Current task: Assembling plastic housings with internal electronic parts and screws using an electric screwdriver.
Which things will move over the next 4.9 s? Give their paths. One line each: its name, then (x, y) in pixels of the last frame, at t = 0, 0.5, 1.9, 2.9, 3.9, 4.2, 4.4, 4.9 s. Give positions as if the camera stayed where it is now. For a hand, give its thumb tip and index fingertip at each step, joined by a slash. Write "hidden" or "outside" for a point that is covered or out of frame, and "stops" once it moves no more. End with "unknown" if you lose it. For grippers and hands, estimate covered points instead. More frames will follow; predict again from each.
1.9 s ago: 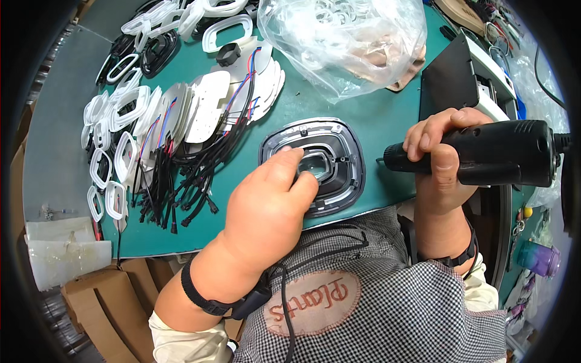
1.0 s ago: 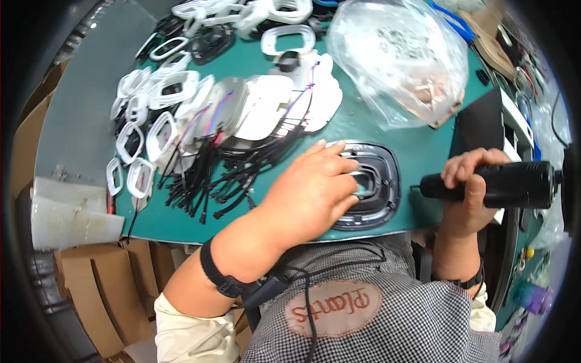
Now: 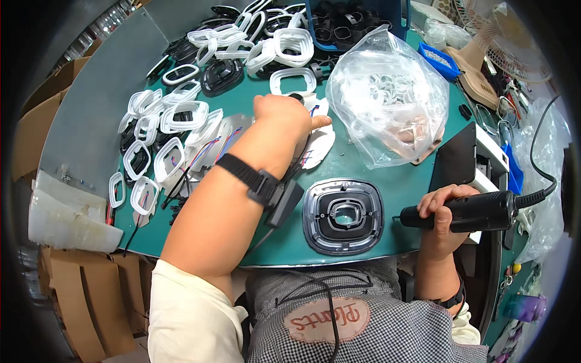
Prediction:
black electric screwdriver: (460, 212) (459, 210) (491, 225) (525, 247) (497, 209) (515, 238) (507, 243) (502, 243)
white LED plate with wires: (313, 136) (316, 133) (319, 194) (363, 213) (360, 213) (362, 210) (363, 208) (381, 206)
small black plastic ring: (296, 99) (306, 97) (242, 88) stops
left hand: (331, 128)/(287, 120) (331, 127)/(282, 92) (304, 231)/(309, 168) (330, 250)/(343, 184) (327, 253)/(342, 185) (329, 253)/(344, 183) (337, 253)/(345, 179) (357, 234)/(364, 205)
right hand: (439, 208)/(458, 188) (434, 207)/(454, 186) (507, 233)/(505, 186) (538, 294)/(543, 224) (527, 222)/(503, 190) (537, 272)/(532, 218) (514, 261)/(512, 220) (530, 285)/(530, 221)

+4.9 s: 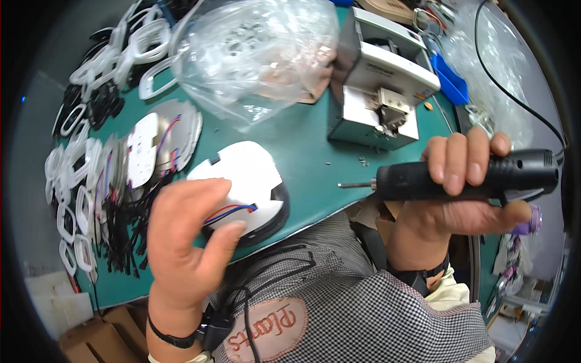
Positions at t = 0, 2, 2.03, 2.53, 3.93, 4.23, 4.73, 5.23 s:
black electric screwdriver: (465, 177) (424, 168) (423, 167) (373, 171) (282, 159) (424, 128) (494, 129) (470, 128)
white LED plate with wires: (238, 186) (189, 186) (184, 189) (236, 198) (241, 194) (246, 193) (253, 187) (252, 188)
black plastic housing: (249, 201) (249, 201) (249, 201) (249, 201) (258, 193) stops
left hand: (239, 225)/(227, 189) (214, 233)/(160, 158) (211, 234)/(157, 161) (246, 240)/(214, 164) (262, 235)/(228, 162) (256, 236)/(223, 163) (257, 233)/(228, 156) (263, 241)/(223, 155)
right hand: (527, 230)/(504, 136) (532, 214)/(492, 111) (532, 212)/(490, 108) (496, 251)/(433, 99) (363, 261)/(263, 96) (523, 193)/(426, 65) (537, 142)/(506, 93) (535, 164)/(480, 76)

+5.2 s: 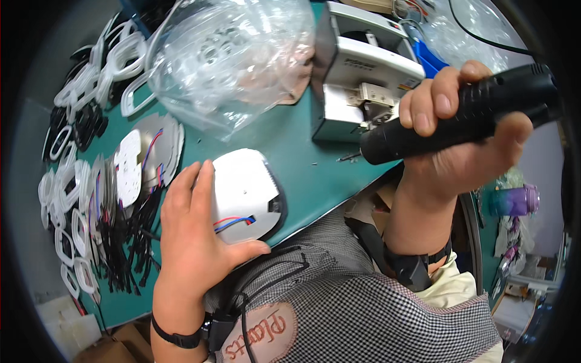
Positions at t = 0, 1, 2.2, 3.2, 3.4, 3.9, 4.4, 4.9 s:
black electric screwdriver: (458, 116) (197, 216) (189, 187) (203, 221) (202, 219) (197, 234) (223, 224) (304, 163)
white LED plate with wires: (239, 196) (225, 206) (224, 208) (227, 207) (227, 206) (226, 206) (225, 207) (234, 203)
black plastic housing: (247, 200) hidden hidden hidden hidden hidden hidden (225, 201)
left hand: (256, 248)/(206, 166) (248, 245)/(191, 171) (251, 243)/(191, 171) (251, 239)/(193, 172) (251, 239)/(192, 172) (251, 240)/(192, 172) (250, 245)/(190, 171) (246, 250)/(193, 175)
right hand: (532, 150)/(467, 60) outside/(135, 150) (296, 342)/(151, 53) outside/(110, 31) outside/(108, 28) outside/(72, 45) unknown

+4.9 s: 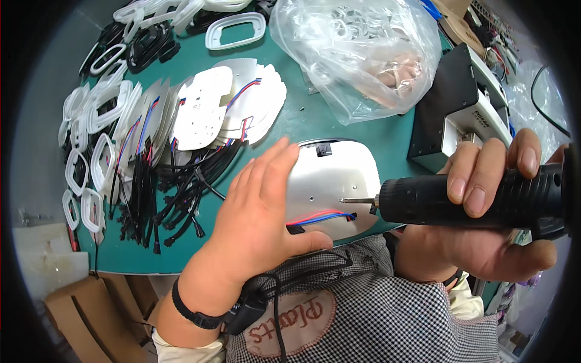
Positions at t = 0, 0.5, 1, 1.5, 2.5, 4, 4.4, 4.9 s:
black electric screwdriver: (474, 200) (459, 178) (448, 179) (408, 219) (431, 193) (455, 177) (453, 175) (450, 171)
right hand: (524, 297)/(562, 149) (525, 269)/(547, 112) (501, 300)/(545, 100) (391, 349)/(441, 130) (477, 326)/(553, 108) (524, 236)/(518, 137) (525, 244)/(518, 137) (520, 251)/(523, 124)

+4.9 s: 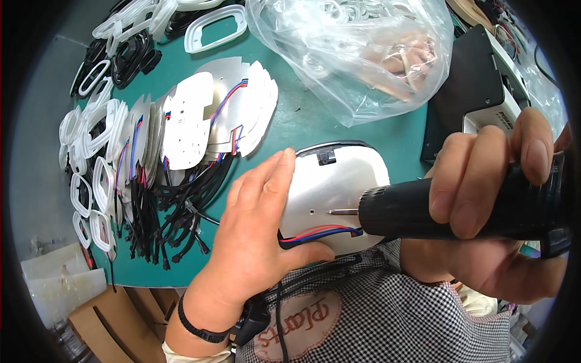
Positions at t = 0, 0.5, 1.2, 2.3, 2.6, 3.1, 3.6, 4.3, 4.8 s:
black electric screwdriver: (468, 206) (479, 206) (469, 216) outside (380, 359) (455, 240) (491, 222) (522, 230) (517, 232)
left hand: (312, 254)/(290, 150) (311, 250)/(287, 151) (317, 248)/(295, 154) (331, 239)/(289, 152) (333, 239)/(288, 151) (333, 251)/(285, 150) (330, 260)/(281, 146) (336, 248)/(341, 225) (339, 253)/(351, 247)

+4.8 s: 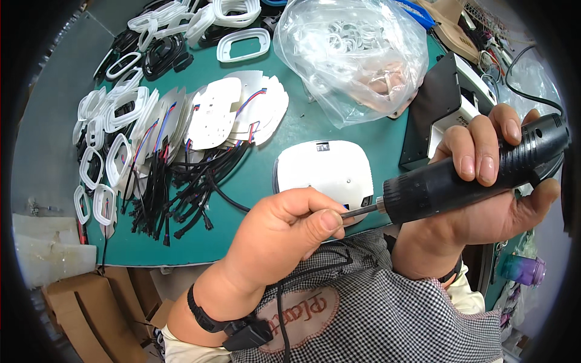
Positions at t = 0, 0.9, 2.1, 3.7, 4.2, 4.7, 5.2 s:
black electric screwdriver: (474, 172) (482, 161) (532, 212) (424, 165) (417, 155) (404, 146) (388, 195)
left hand: (333, 212)/(343, 213) (310, 190)/(338, 205) (390, 284)/(399, 269) (314, 232)/(293, 152) (309, 233)/(295, 148) (308, 230)/(294, 151) (318, 223)/(295, 150)
right hand: (550, 197)/(528, 104) (546, 176)/(522, 122) (553, 249)/(539, 183) (499, 212)/(486, 119) (494, 221)/(483, 107) (461, 233)/(462, 76) (387, 242)/(362, 177)

